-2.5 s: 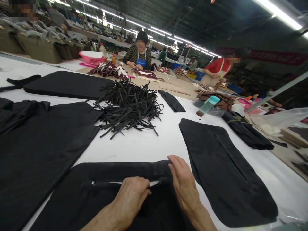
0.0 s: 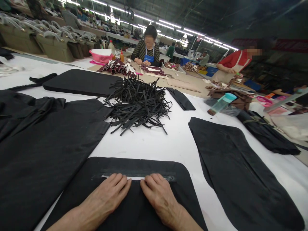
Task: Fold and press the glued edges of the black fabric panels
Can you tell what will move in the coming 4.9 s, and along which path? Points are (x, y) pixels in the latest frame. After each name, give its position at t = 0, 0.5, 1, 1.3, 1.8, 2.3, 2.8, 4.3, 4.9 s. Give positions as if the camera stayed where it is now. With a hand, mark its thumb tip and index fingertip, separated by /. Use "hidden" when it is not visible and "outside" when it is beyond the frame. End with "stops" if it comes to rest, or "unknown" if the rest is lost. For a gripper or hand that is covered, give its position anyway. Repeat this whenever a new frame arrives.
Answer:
black fabric panel with slit: (132, 202) (138, 201) (138, 198) (136, 198) (133, 200) (133, 203) (128, 203) (129, 203) (130, 202)
left hand: (119, 188)/(132, 182) (110, 190)/(126, 187) (120, 194)/(136, 184) (145, 191)/(156, 182) (145, 197)/(152, 184) (124, 196)/(133, 185) (104, 188)/(113, 185) (77, 200)/(103, 184) (91, 185)/(106, 180)
right hand: (146, 190)/(140, 183) (172, 189)/(164, 182) (176, 191)/(167, 180) (176, 191)/(168, 180) (181, 192)/(171, 180) (185, 189)/(179, 180) (123, 185)/(117, 190) (118, 191)/(107, 182) (130, 185)/(121, 186)

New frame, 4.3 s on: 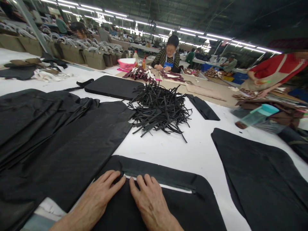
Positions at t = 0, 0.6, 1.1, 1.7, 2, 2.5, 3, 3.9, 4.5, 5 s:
left hand: (106, 188)/(126, 179) (118, 177)/(130, 176) (121, 176)/(130, 174) (130, 173)/(132, 180) (131, 171)/(134, 175) (132, 169)/(133, 176) (132, 168)/(133, 175) (132, 179)/(140, 179) (138, 188)/(153, 178) (121, 180)/(132, 175)
right hand: (139, 190)/(130, 178) (150, 187)/(142, 185) (145, 184)/(141, 182) (145, 178)/(144, 182) (145, 180)/(143, 182) (160, 179)/(157, 183) (160, 178)/(157, 181) (161, 175)/(158, 178) stops

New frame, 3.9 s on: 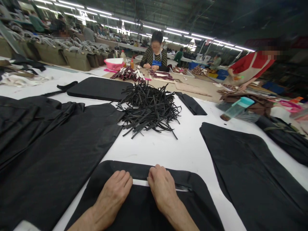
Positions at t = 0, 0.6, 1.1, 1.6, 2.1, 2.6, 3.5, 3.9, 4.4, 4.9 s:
black fabric panel with slit: (143, 205) (145, 206) (143, 206) (145, 208) (144, 205) (144, 203) (146, 201) (147, 199) (149, 198) (149, 198)
left hand: (123, 184)/(132, 182) (130, 192)/(145, 179) (111, 186)/(123, 179) (129, 190)/(142, 182) (132, 191)/(145, 181) (135, 192)/(146, 181) (161, 191)/(168, 181) (158, 190)/(169, 182) (162, 194)/(170, 184) (162, 193)/(170, 183)
right hand: (153, 175)/(150, 178) (155, 174)/(152, 177) (155, 175)/(152, 179) (152, 176)/(149, 179) (174, 183)/(173, 187) (177, 179)/(175, 183) (177, 178)/(175, 181) (184, 183)/(179, 177) (189, 182)/(187, 187) (190, 187)/(184, 184)

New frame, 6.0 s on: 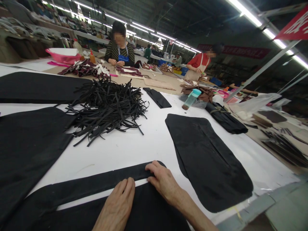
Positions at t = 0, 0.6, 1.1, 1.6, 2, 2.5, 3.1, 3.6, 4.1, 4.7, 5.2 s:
black fabric panel with slit: (106, 212) (107, 212) (107, 212) (106, 213) (105, 213) (106, 211) (107, 211) (106, 212) (107, 213) (106, 215) (104, 218)
left hand: (124, 198)/(134, 182) (124, 197)/(134, 182) (125, 197)/(135, 182) (124, 198)/(133, 182) (126, 196)/(137, 181) (129, 194)/(140, 180) (129, 192)/(143, 177) (135, 188)/(147, 175) (136, 190)/(147, 177) (118, 196)/(135, 180) (118, 196)/(128, 181)
right hand: (152, 178)/(146, 174) (150, 177)/(145, 175) (148, 176)/(146, 180) (150, 174)/(148, 178) (150, 171)/(147, 175) (149, 173)/(147, 176) (152, 174)/(149, 172) (153, 175)/(152, 173) (151, 172)/(148, 176) (142, 179)/(145, 180) (154, 176)/(155, 178)

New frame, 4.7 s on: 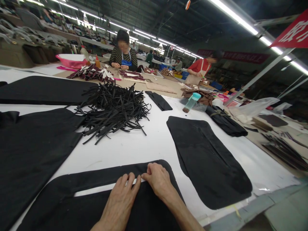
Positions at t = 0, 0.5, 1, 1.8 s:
black fabric panel with slit: (113, 207) (111, 209) (107, 210) (114, 211)
left hand: (124, 189)/(139, 177) (124, 189)/(133, 177) (102, 217)/(112, 186) (98, 216)/(120, 195)
right hand: (146, 175)/(148, 177) (157, 173)/(157, 175) (137, 186)/(130, 179) (124, 198)/(118, 190)

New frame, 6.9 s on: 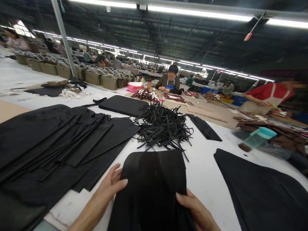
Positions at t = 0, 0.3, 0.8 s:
folded black fabric panel: (152, 192) (155, 196) (168, 207)
left hand: (126, 176)/(120, 164) (139, 179)/(140, 176) (163, 187)/(160, 187)
right hand: (177, 197)/(166, 183) (179, 192)/(172, 187) (157, 197)/(161, 181)

